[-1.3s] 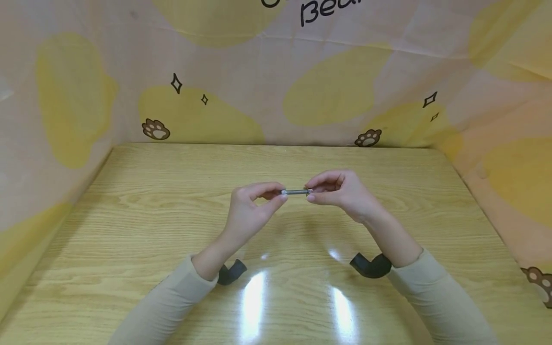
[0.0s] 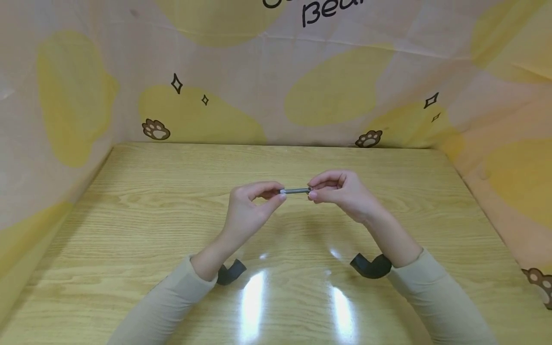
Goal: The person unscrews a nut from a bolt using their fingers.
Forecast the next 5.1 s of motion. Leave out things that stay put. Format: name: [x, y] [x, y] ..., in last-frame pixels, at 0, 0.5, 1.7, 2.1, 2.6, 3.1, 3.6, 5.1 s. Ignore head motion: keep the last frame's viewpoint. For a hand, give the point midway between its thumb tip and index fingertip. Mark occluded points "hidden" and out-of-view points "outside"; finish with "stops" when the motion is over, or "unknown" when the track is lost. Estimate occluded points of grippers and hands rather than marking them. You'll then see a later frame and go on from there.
silver metal bolt: [294, 191] [292, 191] [290, 194] [286, 194] [284, 195] [281, 192] [281, 195] [281, 202]
silver hex nut: [310, 191] [310, 192] [320, 196] [322, 197] [326, 196] [328, 195] [326, 196] [312, 202]
left hand: [282, 194] [279, 194] [277, 197] [275, 196] [274, 195] [270, 193] [271, 195] [272, 201]
right hand: [307, 192] [308, 194] [318, 198] [321, 199] [324, 198] [324, 196] [323, 199] [308, 204]

